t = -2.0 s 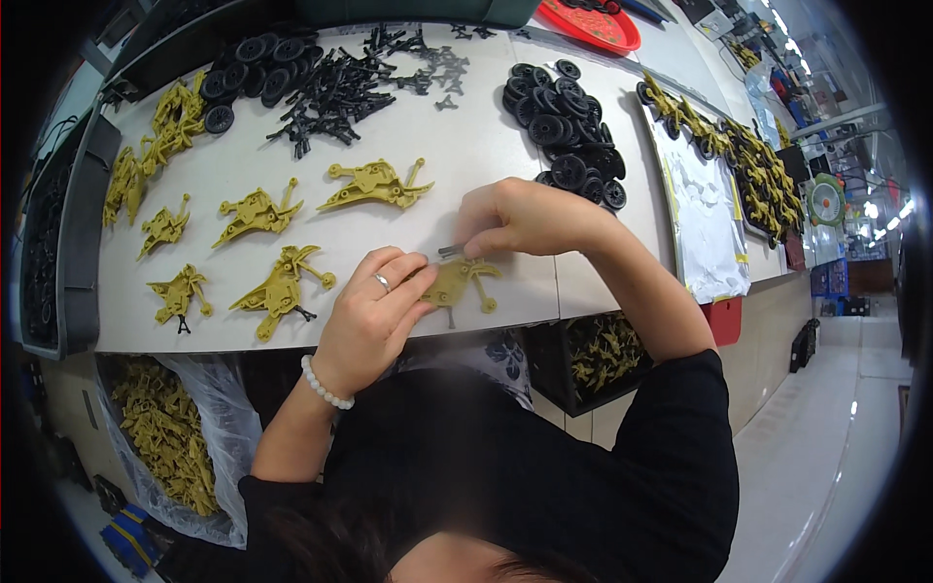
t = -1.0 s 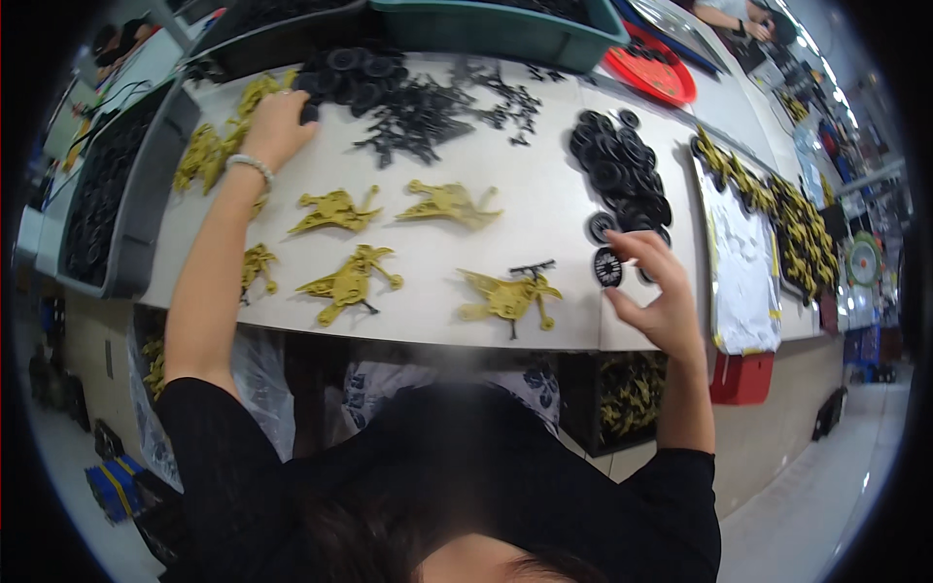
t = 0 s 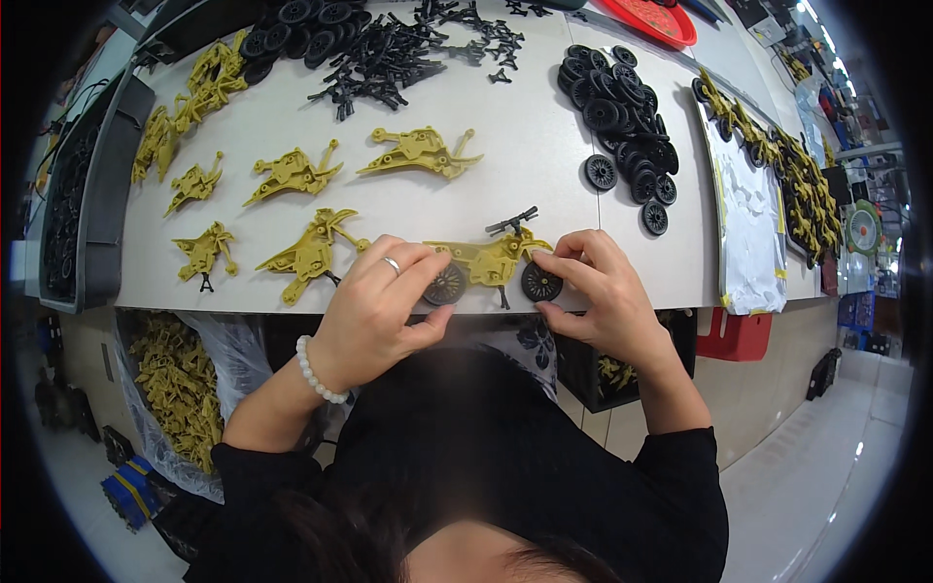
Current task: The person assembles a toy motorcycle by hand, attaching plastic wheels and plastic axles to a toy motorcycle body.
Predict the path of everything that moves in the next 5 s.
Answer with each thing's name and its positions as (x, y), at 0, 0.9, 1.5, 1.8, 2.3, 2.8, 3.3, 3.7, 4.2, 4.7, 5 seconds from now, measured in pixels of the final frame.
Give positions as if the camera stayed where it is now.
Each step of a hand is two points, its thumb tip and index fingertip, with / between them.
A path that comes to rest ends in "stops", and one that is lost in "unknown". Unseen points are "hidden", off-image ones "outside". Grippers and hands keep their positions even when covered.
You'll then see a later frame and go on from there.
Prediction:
yellow motorcycle body half with kickstand: (493, 259) (488, 266) (488, 266) (497, 271) (494, 272) (495, 269) (493, 273) (492, 273) (493, 275) (493, 280) (497, 263)
black toy handlebar: (512, 222) (512, 222) (512, 222) (512, 222) (512, 220) (512, 214) (514, 220) (514, 224) (516, 226) (520, 231) (538, 246)
yellow motorcycle body half: (420, 153) (420, 153) (485, 236) (498, 250) (495, 256) (498, 253) (497, 258) (495, 258) (497, 262) (495, 268) (494, 272)
left hand: (436, 309)/(442, 258) (447, 315)/(437, 252) (437, 255)/(449, 201) (460, 284)/(480, 238) (461, 281)/(474, 240) (468, 282)/(480, 241) (465, 286)/(476, 247) (460, 285)/(474, 244) (463, 287)/(478, 249) (461, 293)/(480, 254) (482, 291)/(476, 249)
right hand: (550, 305)/(537, 257) (536, 207)/(526, 164) (533, 229)/(507, 208) (547, 257)/(526, 227) (538, 260)/(532, 226) (530, 253)/(543, 236) (527, 254)/(538, 242) (515, 261)/(532, 231) (520, 269)/(537, 233) (509, 269)/(535, 242) (518, 279)/(543, 246)

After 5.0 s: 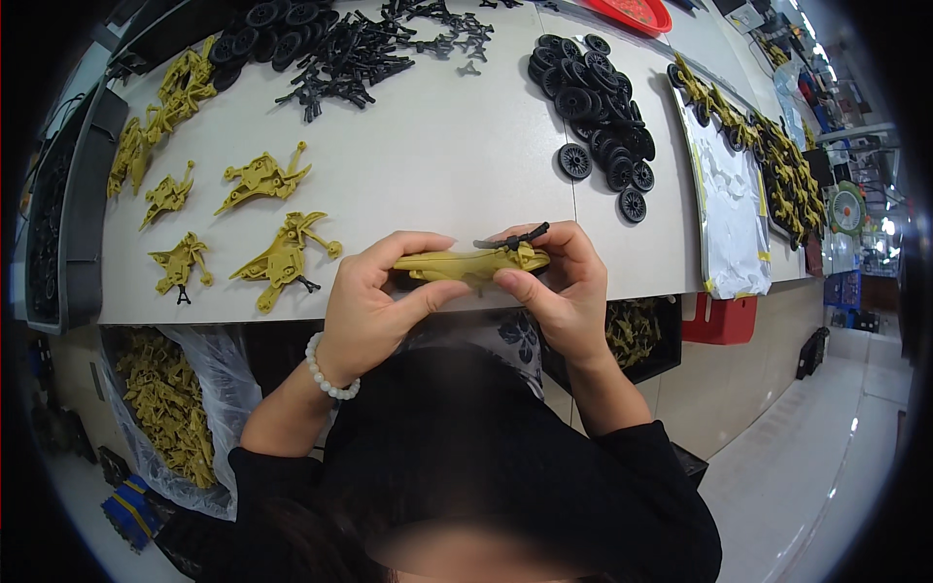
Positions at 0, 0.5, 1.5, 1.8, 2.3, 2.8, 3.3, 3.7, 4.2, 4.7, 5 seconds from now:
yellow motorcycle body half with kickstand: (469, 259) (474, 268) (471, 236) (442, 219) (514, 263) (766, 175) hidden hidden hidden hidden hidden
black toy handlebar: (512, 239) (511, 247) (450, 177) (425, 156) (525, 226) hidden hidden hidden hidden hidden hidden
black spoked toy wheel: hidden hidden (547, 220) (521, 196) (694, 166) (742, 163) hidden hidden hidden hidden hidden
black spoked toy wheel: (408, 280) (409, 288) (453, 279) (433, 268) hidden hidden hidden hidden hidden hidden hidden
yellow motorcycle body half: (469, 268) (473, 275) (469, 230) (441, 214) (508, 264) (765, 175) hidden hidden hidden hidden hidden
yellow motorcycle body half with kickstand: (284, 258) (284, 258) (284, 258) (284, 258) (284, 258) (284, 258) (284, 258) (284, 258) (442, 237) stops
black spoked toy wheel: (574, 162) (574, 162) (574, 162) (574, 162) (574, 162) (574, 162) (574, 162) (574, 162) (574, 162) (562, 178) (556, 222)
left hand: (457, 288)/(449, 246) (457, 291)/(452, 256) (440, 264)/(435, 216) (429, 242)/(430, 206) (488, 296)/(486, 243) (464, 283)/(465, 225) (478, 283)/(484, 250) (270, 302)/(251, 249) (410, 272)/(418, 224) (288, 209)/(274, 154) (258, 80)/(247, 59)
right hand: (493, 275)/(517, 239) (499, 274)/(497, 250) (480, 266)/(482, 225) (514, 255)/(512, 198) (549, 271)/(545, 235) (776, 170)/(773, 167) (769, 159)/(774, 155) (598, 186)/(597, 172) (589, 162)/(589, 132) (572, 201)/(567, 160) (564, 245)/(557, 199)

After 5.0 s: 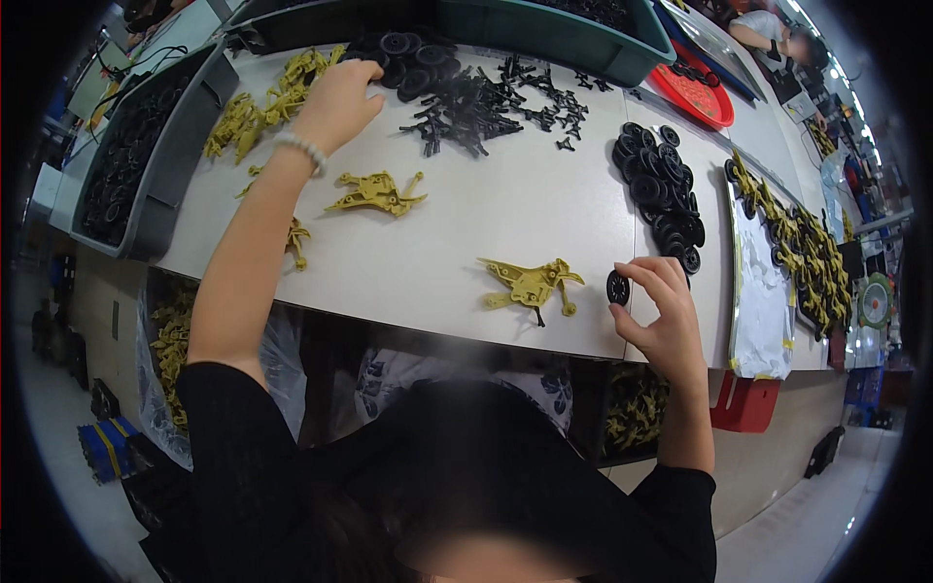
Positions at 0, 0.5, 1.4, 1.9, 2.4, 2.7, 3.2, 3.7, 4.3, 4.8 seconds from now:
black spoked toy wheel: (618, 287) (578, 309) (572, 310) (570, 310) (578, 321) stops
black spoked toy wheel: hidden (407, 72) (443, 109) (491, 294) (494, 299) (494, 299) (496, 306) (499, 313) hidden hidden
black toy handlebar: hidden hidden hidden hidden hidden (514, 122) (551, 190) (550, 183) (604, 260) (579, 257)
left hand: (386, 100)/(378, 77) (420, 85)/(405, 72) (443, 142)/(437, 101) (489, 321)/(498, 284) (492, 336)/(491, 276) (496, 341)/(491, 279) (516, 351)/(519, 286) (517, 353)/(513, 293) (520, 357)/(520, 283) (515, 357)/(521, 284)
right hand: (620, 308)/(622, 269) (580, 329)/(577, 286) (574, 331)/(570, 297) (573, 332)/(567, 294) (573, 166)/(571, 150) (515, 133)/(514, 119) (582, 211)/(576, 193) (556, 197)/(560, 189) (625, 260)/(616, 245) (582, 268)/(580, 254)

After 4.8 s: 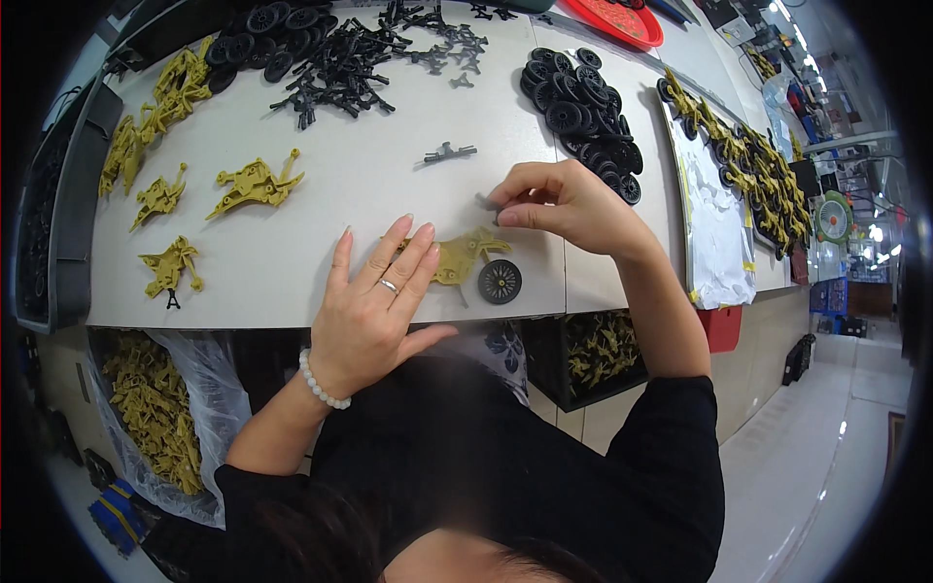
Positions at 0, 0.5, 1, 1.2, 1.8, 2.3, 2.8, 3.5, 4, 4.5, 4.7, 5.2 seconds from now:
yellow motorcycle body half: (255, 185) (255, 185) (255, 185) (255, 185) (255, 185) (255, 185) (365, 212) (464, 250) stops
black toy handlebar: (493, 207) (462, 221) (460, 227) (468, 225) (474, 217) stops
left hand: (443, 332)/(429, 250) (446, 332)/(429, 251) (444, 332)/(431, 250) (446, 332)/(434, 250) (447, 330)/(420, 249) (236, 206)/(231, 155) (351, 238)/(366, 201) (427, 279)/(445, 234) (424, 284)/(438, 241) (426, 284)/(437, 243) (427, 283)/(437, 242) (434, 282)/(440, 244)
right hand: (498, 219)/(494, 203) (476, 230)/(473, 221) (478, 233)/(475, 220) (491, 223)/(482, 209) (601, 225)/(617, 198) (583, 206)/(597, 176) (493, 249)/(493, 177) (500, 258)/(502, 212) (497, 265)/(498, 223) (495, 262)/(499, 221) (491, 260)/(516, 235) (481, 249)/(508, 237)

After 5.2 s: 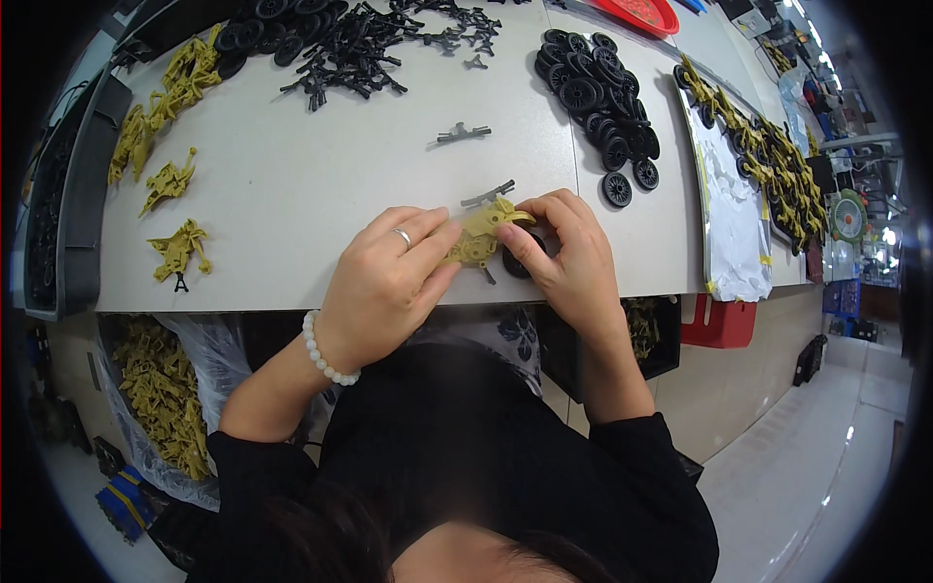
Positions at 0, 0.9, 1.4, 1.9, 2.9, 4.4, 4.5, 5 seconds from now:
yellow motorcycle body half with kickstand: (475, 248) (481, 239) (476, 236) (469, 236) (475, 242) (462, 224) (463, 224) (445, 204)
yellow motorcycle body half: (480, 233) (479, 229) (473, 224) (467, 226) (472, 234) (464, 218) (465, 218) (447, 199)
black spoked toy wheel: (522, 257) (531, 259) (527, 259) (520, 248) (524, 247) (544, 207) (545, 203) (528, 184)
black spoked toy wheel: hidden (423, 255) (425, 262) (428, 263) (418, 256) (434, 273) (437, 271) (424, 260)
black toy handlebar: (488, 194) (509, 189) (502, 183) (493, 180) (501, 191) (461, 160) (461, 162) (429, 139)
left hand: (447, 265)/(454, 225) (447, 248)/(438, 185) (441, 217)/(453, 206) (437, 211)/(449, 210) (460, 244)/(461, 225) (433, 240)/(447, 214) (438, 248)/(442, 213) (406, 222)/(435, 198)
right hand: (496, 231)/(524, 220) (509, 220)/(509, 201) (506, 218)/(505, 200) (500, 228)/(516, 195) (507, 243)/(522, 199) (484, 253)/(472, 220) (484, 250)/(474, 215) (534, 213)/(512, 166)

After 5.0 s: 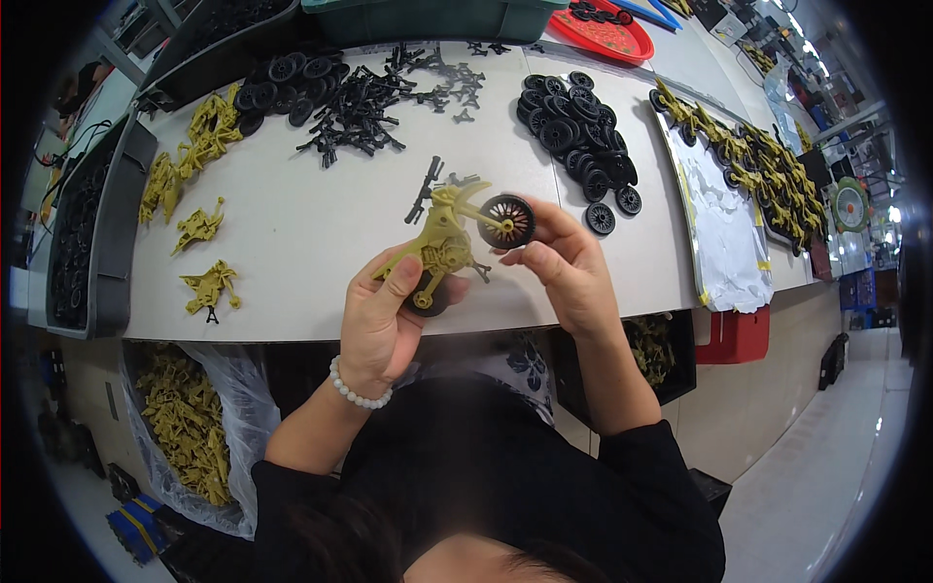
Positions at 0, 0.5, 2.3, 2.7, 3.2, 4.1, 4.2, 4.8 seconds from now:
yellow motorcycle body half with kickstand: (442, 245) (472, 276) (777, 180) hidden hidden hidden hidden hidden
yellow motorcycle body half: (442, 240) (472, 277) (777, 180) hidden hidden hidden hidden hidden
black toy handlebar: (424, 189) (477, 235) (786, 147) hidden hidden hidden hidden hidden
plastic-lined crate of yellow parts: (187, 426) (187, 426) (187, 426) (187, 426) (187, 426) (196, 449) stops
left hand: (408, 262)/(432, 240) (459, 298)/(461, 269) (441, 288)/(435, 247) (411, 400)/(406, 387) (212, 460)/(215, 442) (257, 493)/(245, 493) (256, 493)/(245, 494) (252, 490)/(263, 493)
right hand: (515, 246)/(498, 207) (489, 253)/(493, 241) (796, 164)/(793, 157) (485, 322)/(466, 310) (427, 301)/(420, 292) (232, 338)/(244, 323) (235, 333)/(245, 320) (252, 316)/(257, 306)

